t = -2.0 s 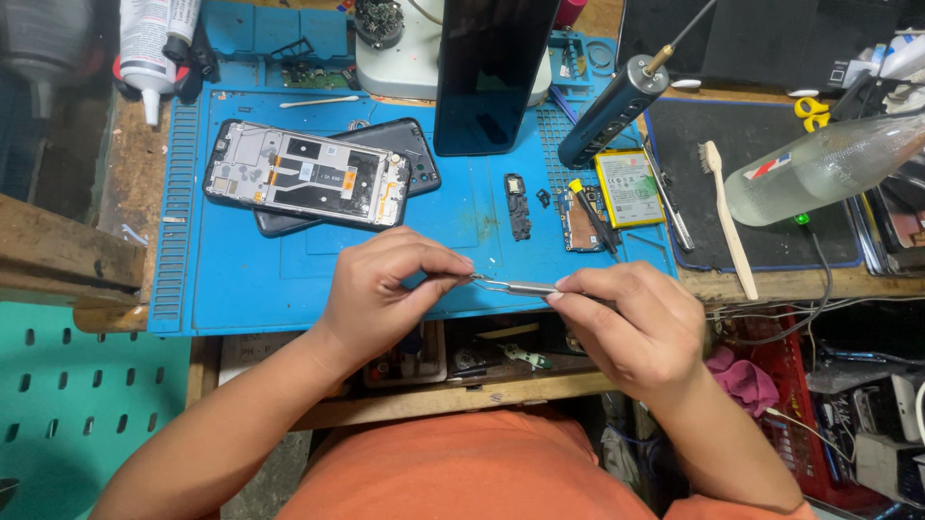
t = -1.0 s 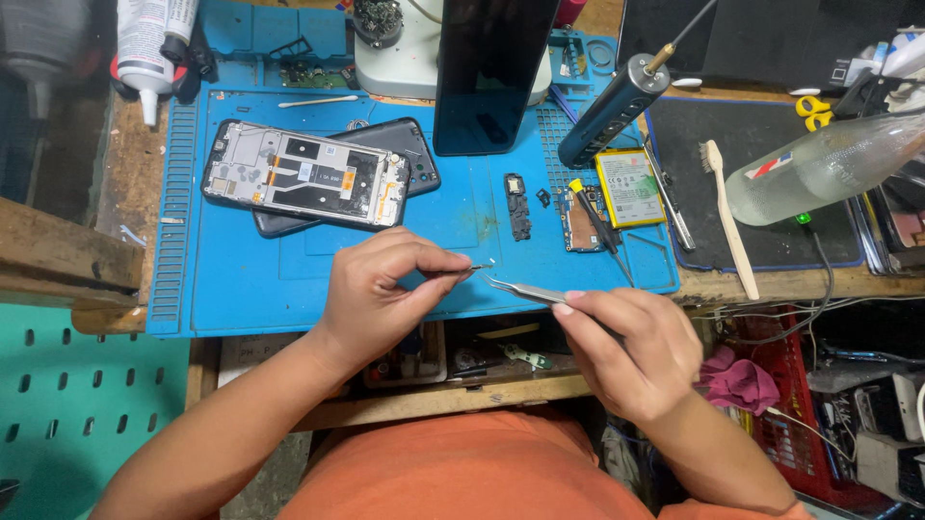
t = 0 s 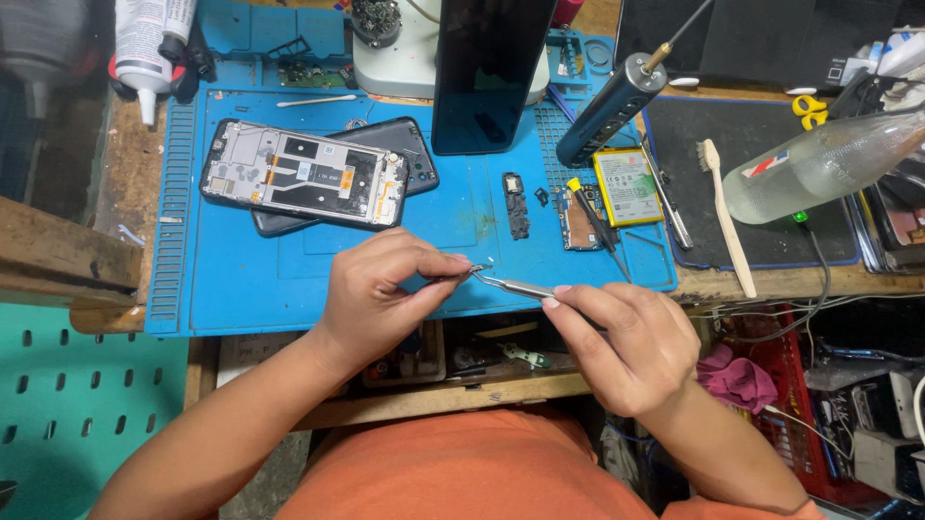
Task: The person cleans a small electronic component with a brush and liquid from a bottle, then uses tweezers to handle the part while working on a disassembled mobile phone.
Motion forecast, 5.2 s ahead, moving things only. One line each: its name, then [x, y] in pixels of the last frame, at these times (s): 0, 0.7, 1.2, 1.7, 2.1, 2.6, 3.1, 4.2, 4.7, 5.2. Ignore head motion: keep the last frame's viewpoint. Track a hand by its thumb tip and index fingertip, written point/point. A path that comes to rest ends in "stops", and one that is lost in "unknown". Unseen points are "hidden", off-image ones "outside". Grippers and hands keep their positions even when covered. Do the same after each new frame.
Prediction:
curved metal tweezers: [536, 292] [566, 305] [541, 311] [570, 295] [543, 300] [536, 296] [544, 299] [535, 295] stops
small green circuit board: [465, 272] [468, 295] [471, 298] [456, 276] [467, 277] [467, 277] [461, 275] stops
left hand: [455, 279]/[459, 267] [447, 299]/[454, 286] [453, 300]/[457, 287] [453, 278]/[457, 267] [461, 285]/[460, 274] [460, 285]/[458, 274] [453, 280]/[453, 271] stops
right hand: [571, 319]/[555, 293] [581, 314]/[595, 305] [566, 324]/[566, 312] [586, 306]/[594, 299] [569, 315]/[562, 305] [563, 320]/[553, 301] [574, 320]/[560, 303] [570, 319]/[553, 293] [558, 313]/[557, 299] [562, 309]/[558, 299]

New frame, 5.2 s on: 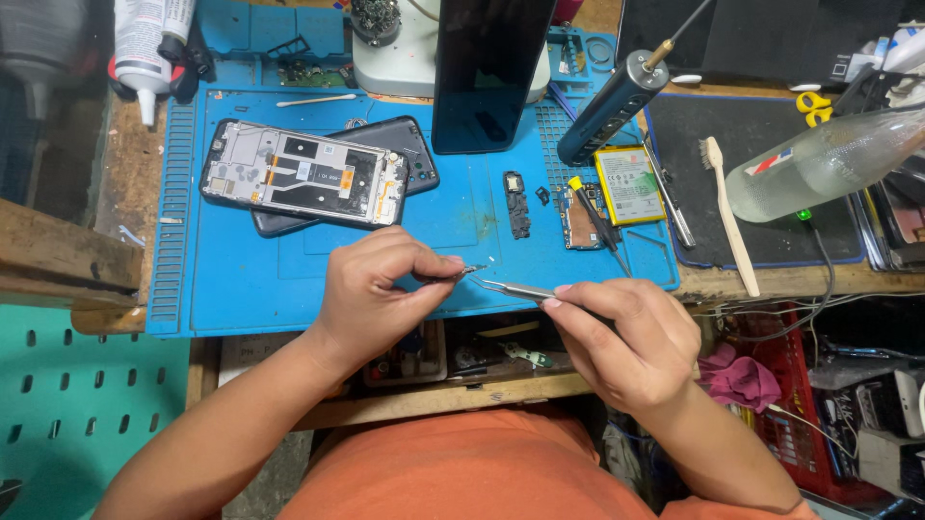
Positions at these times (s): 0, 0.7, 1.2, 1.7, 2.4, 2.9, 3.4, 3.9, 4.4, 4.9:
curved metal tweezers: [536, 293] [534, 294] [534, 298] [541, 297] [538, 292] [546, 303] [541, 299] [532, 299] [563, 295] [538, 301]
left hand: [453, 275]/[450, 270] [454, 284]/[453, 273] [457, 285]/[453, 274] [457, 283]/[453, 272] [455, 291]/[471, 275] [442, 283]/[468, 273] [447, 283]/[466, 273] [452, 278]/[462, 267] [442, 278]/[452, 267] [443, 276]/[469, 268]
right hand: [562, 308]/[557, 298] [565, 318]/[552, 299] [557, 311]/[552, 300] [561, 312]/[559, 302] [577, 327]/[560, 294] [590, 329]/[574, 304] [584, 328]/[565, 300] [573, 327]/[554, 299] [597, 308]/[592, 299] [566, 312]/[562, 307]

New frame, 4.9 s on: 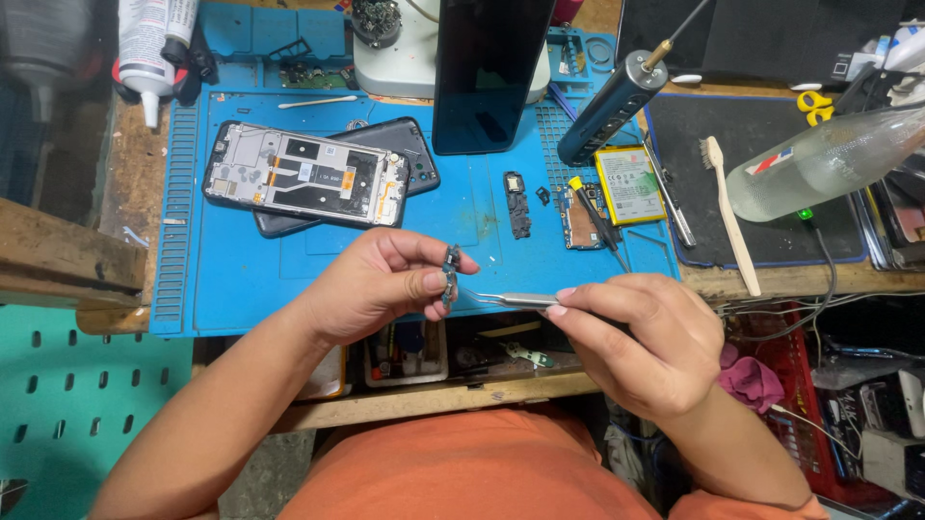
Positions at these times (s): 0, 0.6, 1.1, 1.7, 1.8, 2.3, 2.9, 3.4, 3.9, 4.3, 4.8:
curved metal tweezers: [536, 300] [527, 303] [533, 291] [575, 274] [574, 267] [576, 268] [598, 271] [586, 278] [558, 299] [548, 299] [546, 298]
small green circuit board: [451, 276] [457, 279] [465, 267] [456, 248] [450, 241] [408, 211] [438, 285] [444, 284] [453, 278] stops
left hand: [442, 276]/[468, 268] [449, 279]/[473, 276] [460, 278]/[477, 264] [448, 258]/[459, 251] [443, 253]/[453, 243] [406, 222]/[402, 198] [419, 284]/[421, 274] [426, 282]/[428, 272] [436, 279]/[438, 271] stops
right hand: [565, 311]/[561, 307] [568, 332]/[552, 306] [568, 313]/[556, 294] [591, 281]/[603, 272] [588, 278]/[596, 271] [586, 282]/[595, 272] [613, 281]/[621, 272] [598, 290]/[608, 277] [579, 308]/[576, 308] [576, 310]/[564, 309] [574, 311]/[562, 304]

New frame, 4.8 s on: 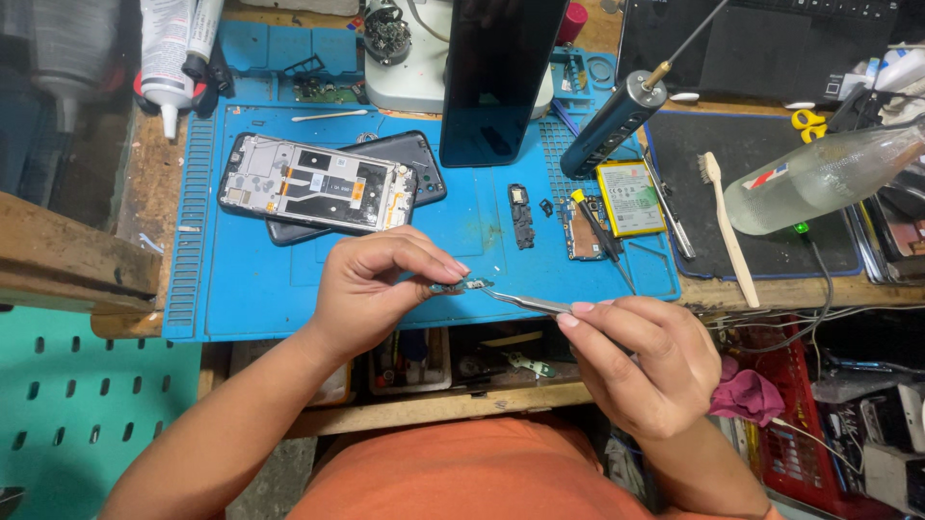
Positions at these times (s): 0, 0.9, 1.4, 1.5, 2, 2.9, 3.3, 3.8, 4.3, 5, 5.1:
curved metal tweezers: [549, 306] [548, 309] [546, 306] [550, 309] [546, 305] [540, 306] [530, 309] [525, 314] [536, 317] stops
right hand: [577, 319]/[565, 313] [579, 328]/[567, 316] [579, 325]/[564, 312] [578, 330]/[570, 315] [578, 328]/[568, 311] [575, 329]/[558, 311] [572, 332]/[553, 311] [552, 327]/[549, 319] [555, 326]/[562, 321] [568, 338]/[560, 324] [570, 339]/[559, 323]

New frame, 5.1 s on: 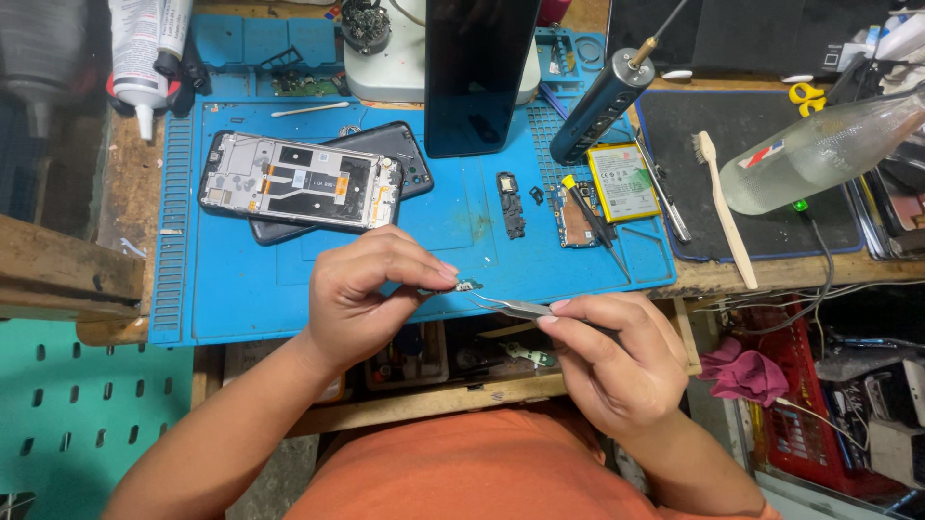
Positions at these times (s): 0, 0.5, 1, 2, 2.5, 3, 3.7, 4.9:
right hand: [561, 330]/[548, 314] [553, 321]/[545, 311] [540, 322]/[544, 316] [564, 343]/[552, 319] [570, 335]/[554, 312] [567, 323]/[552, 305] [567, 336]/[557, 317] [578, 328]/[569, 312]

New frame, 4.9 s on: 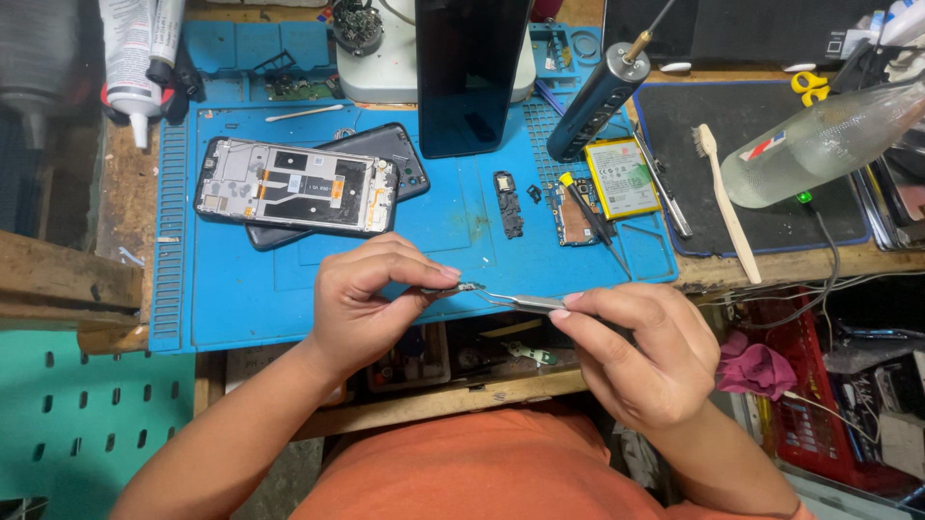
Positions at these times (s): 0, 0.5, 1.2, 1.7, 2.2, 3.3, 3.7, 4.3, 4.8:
curved metal tweezers: [543, 303] [541, 301] [545, 278] [548, 294] [536, 292] [587, 275] [713, 206] [681, 194] [685, 210]
small green circuit board: [452, 287] [454, 288] [453, 283] [452, 283] [459, 286] [429, 250] [427, 243] [440, 260] [444, 266]
left hand: [431, 288]/[446, 281] [434, 290]/[447, 283] [438, 291]/[451, 277] [432, 288]/[445, 277] [442, 290]/[453, 279] [429, 260]/[431, 244] [432, 256]/[434, 235] [431, 264]/[438, 241] [433, 270]/[440, 248]
right hand: [575, 325]/[564, 309] [575, 325]/[562, 305] [590, 298]/[567, 279] [578, 313]/[567, 296] [575, 312]/[558, 295] [598, 288]/[599, 277] [724, 231]/[724, 215] [694, 197]/[693, 186] [554, 264]/[557, 255]

